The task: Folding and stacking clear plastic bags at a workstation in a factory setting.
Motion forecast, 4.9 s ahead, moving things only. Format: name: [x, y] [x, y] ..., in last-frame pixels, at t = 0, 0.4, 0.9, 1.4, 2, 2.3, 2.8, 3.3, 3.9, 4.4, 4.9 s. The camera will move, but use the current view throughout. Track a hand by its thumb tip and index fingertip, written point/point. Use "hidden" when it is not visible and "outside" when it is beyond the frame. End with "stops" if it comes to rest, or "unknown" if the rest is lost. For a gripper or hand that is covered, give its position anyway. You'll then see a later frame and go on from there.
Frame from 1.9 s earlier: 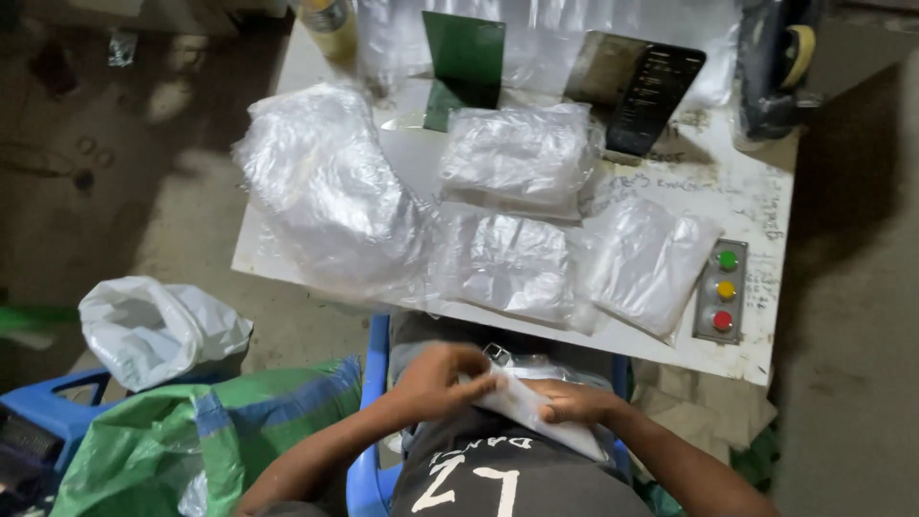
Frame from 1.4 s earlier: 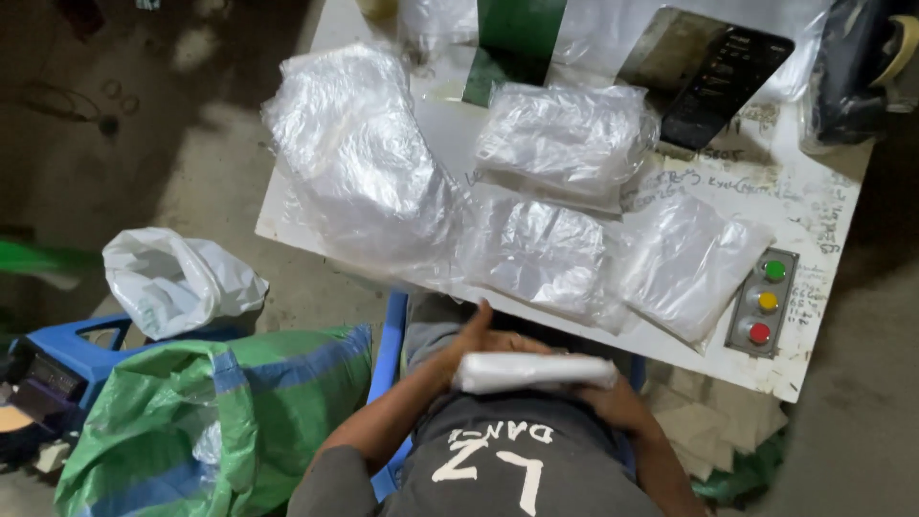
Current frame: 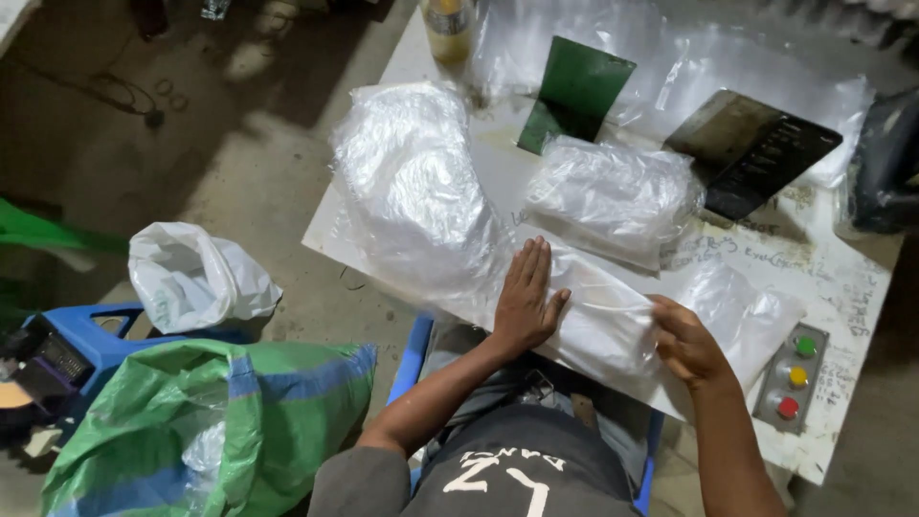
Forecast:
folded stack of clear plastic bags: [592, 312] [587, 319] [596, 355] [709, 369] [634, 374] [643, 371] [691, 374] [608, 352] [615, 323] [566, 324] [621, 337]
flat sleeved stack of plastic bags: [574, 327] [574, 339] [587, 378] hidden hidden hidden hidden hidden hidden hidden hidden
single clear wrapper bag: hidden hidden [432, 248] [605, 331] [588, 333] [560, 325] [567, 313] [581, 324] [613, 312] [579, 334] [628, 340]
left hand: [572, 292]/[550, 248] [574, 295]/[546, 246] [431, 253]/[411, 251] [576, 292]/[591, 296] [559, 343]/[551, 296] [499, 299]/[508, 286] [512, 298]/[502, 305] [553, 323]/[554, 314] [628, 370]/[631, 359] [686, 469]/[680, 464] [588, 332]/[606, 300]
right hand: [648, 309]/[634, 297] [608, 326]/[598, 326] [603, 400]/[601, 344] [669, 415]/[683, 375] [632, 418]/[638, 376] [645, 417]/[649, 371] [678, 329]/[698, 296] [639, 393]/[638, 352] [638, 367]/[641, 346] [677, 339]/[668, 325] [574, 319]/[600, 283]

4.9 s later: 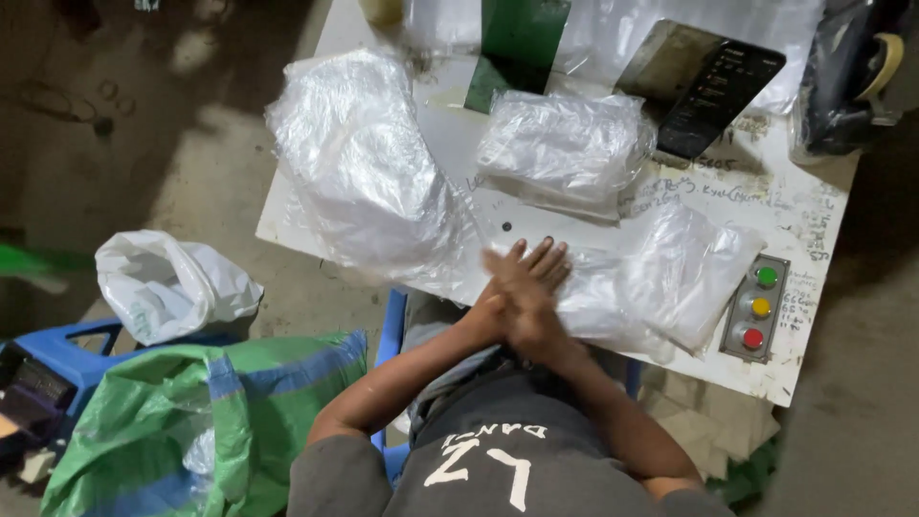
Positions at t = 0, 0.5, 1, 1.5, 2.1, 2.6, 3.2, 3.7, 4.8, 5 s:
folded stack of clear plastic bags: [589, 294] [578, 286] [561, 340] [568, 345] [544, 262] [559, 263] [636, 320] [664, 302] hidden hidden
wrapped packet of plastic bags: [692, 273] [692, 273] [692, 273] [692, 273] [692, 273] [692, 273] [692, 273] [698, 315] hidden hidden
single clear wrapper bag: [596, 297] [580, 286] [561, 335] [569, 341] [544, 262] [559, 263] [636, 320] [664, 302] hidden hidden
left hand: [556, 294]/[571, 259] [557, 300]/[559, 263] [570, 283]/[565, 279] [571, 308]/[563, 280] [539, 295]/[538, 278] [586, 300]/[586, 288] [639, 310]/[639, 310] [694, 288]/[664, 273] [484, 134]/[468, 125] [404, 60]/[412, 88]
right hand: [541, 283]/[564, 243] [576, 275]/[610, 238] [585, 285]/[579, 275] [582, 306]/[592, 314] [901, 92]/[859, 119] [761, 219]/[753, 222] [627, 330]/[654, 304] [662, 320]/[728, 311] [854, 410]/[846, 409] [800, 239]/[792, 236]

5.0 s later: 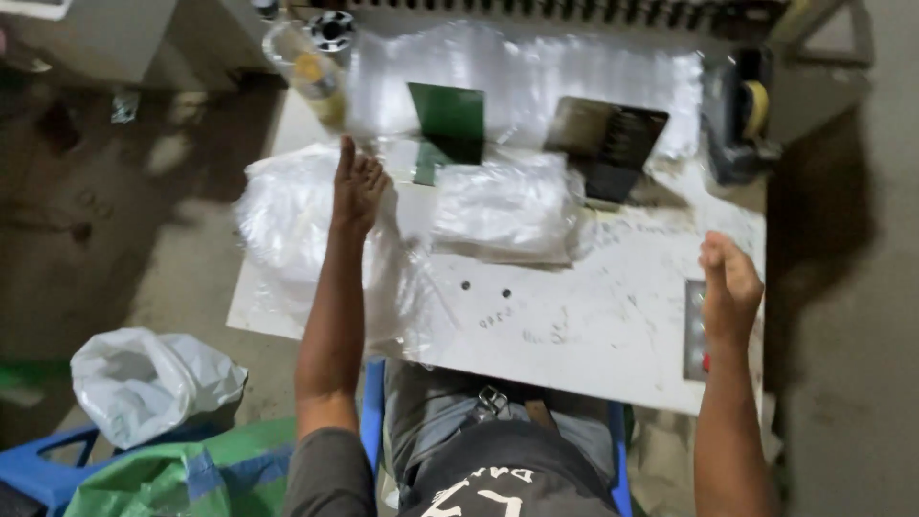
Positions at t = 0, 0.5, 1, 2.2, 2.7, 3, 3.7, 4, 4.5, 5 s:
stack of clear plastic bags: hidden [413, 80] [370, 49] [534, 342] [555, 343] [542, 314] [539, 330] [536, 348] [523, 358] [688, 363]
stack of clear plastic bags: hidden [600, 90] [671, 90] [682, 261] stops
single clear wrapper bag: hidden hidden hidden hidden hidden hidden hidden hidden [354, 287] [544, 314]
left hand: [346, 142]/[358, 164] [346, 72]/[369, 113] [405, 88]/[393, 93] [509, 319]/[503, 318] [518, 348]/[526, 337] [500, 332]/[499, 335] [514, 331]/[513, 321] [516, 327]/[513, 314] [365, 288]/[363, 295] [510, 294]/[541, 300]
right hand: [717, 252]/[714, 250] [634, 104]/[677, 89] [675, 117]/[704, 116] [583, 315]/[566, 322] [611, 374]/[569, 348] [593, 348]/[594, 344] [554, 354]/[557, 334] [563, 369]/[552, 360] [531, 345]/[541, 331] [656, 401]/[669, 360]

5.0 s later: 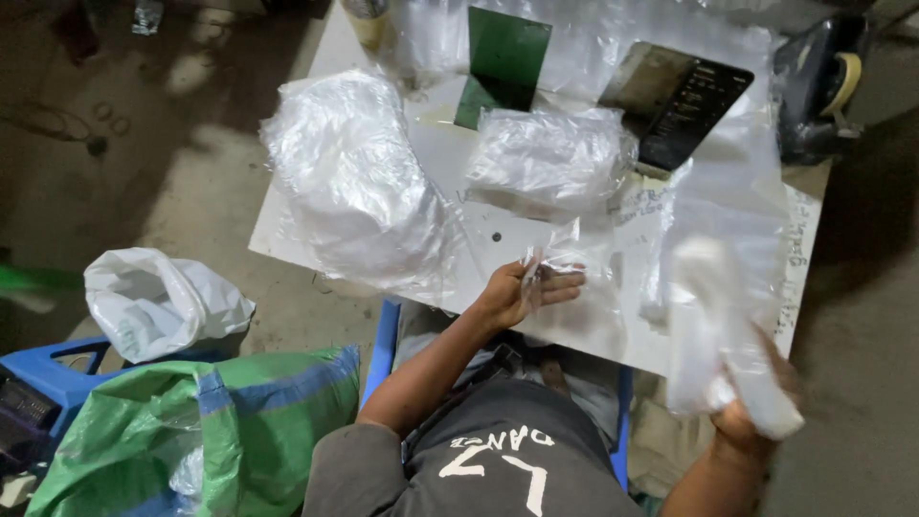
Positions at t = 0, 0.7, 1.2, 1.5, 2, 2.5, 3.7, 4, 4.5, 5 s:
stack of clear plastic bags: [721, 337] [602, 319] [615, 321] [603, 307] [577, 260] [530, 279] [541, 272] stops
stack of clear plastic bags: [725, 223] [725, 223] [725, 223] [725, 223] [725, 223] [725, 223] [725, 223] [710, 242] [630, 375] [562, 415]
single clear wrapper bag: [574, 273] [576, 274] [584, 293] [586, 284] [576, 261] [543, 285] [550, 275] stops
left hand: [538, 251]/[568, 261] [549, 287]/[548, 271] [535, 285]/[530, 294] [545, 277]/[567, 264] [609, 350]/[610, 342] [537, 274]/[549, 249] [500, 264]/[495, 234] [499, 273]/[497, 250] [587, 358]/[591, 352] [529, 392]/[502, 393]
right hand: [677, 372]/[697, 334] [614, 329]/[620, 316] [608, 324]/[614, 300] [592, 323]/[596, 293] [606, 287]/[600, 293] [575, 247]/[539, 247] [796, 213]/[809, 201] [749, 210]/[754, 205] [639, 413]/[630, 380] [570, 427]/[518, 393]

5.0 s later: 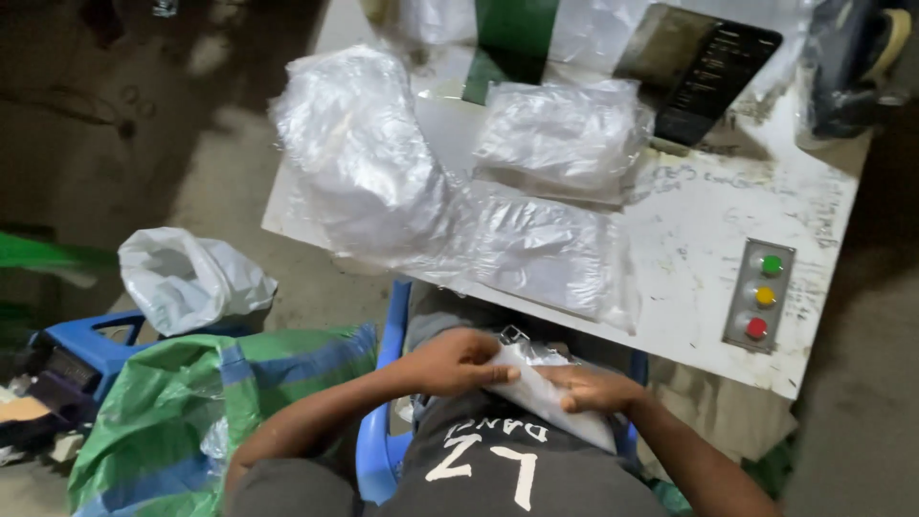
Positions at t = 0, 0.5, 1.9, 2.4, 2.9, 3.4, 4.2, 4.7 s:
stack of clear plastic bags: [546, 256] [546, 256] [546, 256] [530, 301] hidden hidden hidden hidden
stack of clear plastic bags: [553, 395] [523, 365] [539, 249] [532, 285] [560, 295] [785, 335] [562, 299] [576, 299]
single clear wrapper bag: [556, 258] [556, 258] [556, 258] [534, 301] hidden hidden hidden hidden
single clear wrapper bag: hidden hidden hidden hidden [377, 185] [590, 266] [554, 270] [567, 254]
left hand: [520, 371]/[495, 373] [479, 297]/[532, 339] [533, 240]/[509, 197] [506, 273]/[499, 246] [374, 198]/[372, 207] [549, 237]/[579, 242] [520, 258]/[518, 254] [518, 262]/[515, 253]
right hand: [562, 408]/[514, 374] [542, 379]/[546, 360] [593, 255]/[601, 256] [560, 308]/[561, 285] [580, 323]/[583, 280] [722, 361]/[745, 341] [597, 331]/[604, 305] [569, 348]/[561, 295]

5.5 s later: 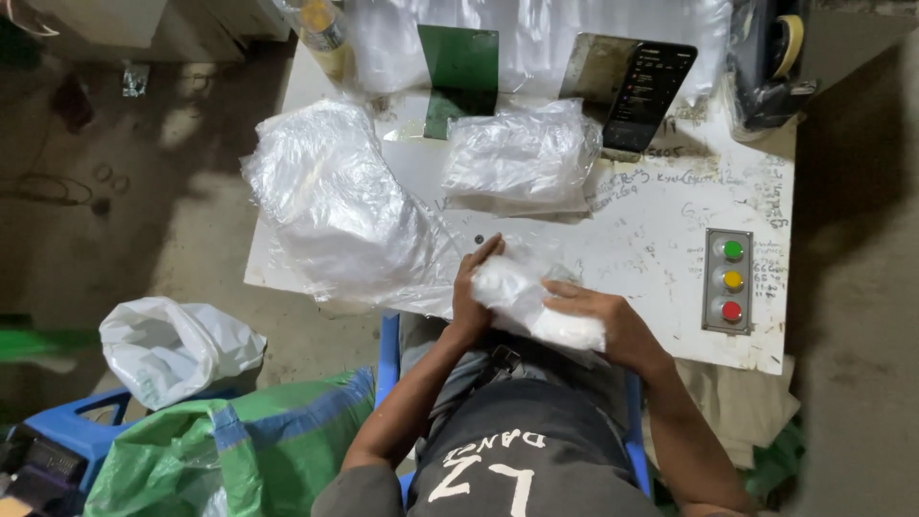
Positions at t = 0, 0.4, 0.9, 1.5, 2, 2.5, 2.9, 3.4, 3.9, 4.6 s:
stack of clear plastic bags: [534, 299] [580, 310] [554, 287] [536, 281] [557, 290] [566, 269] [563, 280] [553, 326] [551, 340] [517, 242]
single clear wrapper bag: [528, 273] [540, 275] [535, 268] [527, 273] [564, 290] [576, 271] [568, 276] [553, 322] [551, 337] [517, 242]
left hand: [503, 273]/[504, 242] [485, 254]/[495, 257] [496, 274]/[519, 261] [581, 335]/[583, 329] [620, 371]/[622, 343] [535, 280]/[542, 257] [543, 292]/[532, 269] [557, 273]/[551, 257] [550, 287]/[537, 277] [506, 273]/[505, 263]
right hand: [558, 334]/[548, 298] [590, 346]/[586, 294] [548, 301]/[545, 270] [584, 305]/[578, 289] [629, 266]/[618, 259] [490, 290]/[494, 240] [576, 279]/[596, 247] [592, 273]/[589, 266] [575, 284]/[570, 299] [852, 58]/[817, 73]

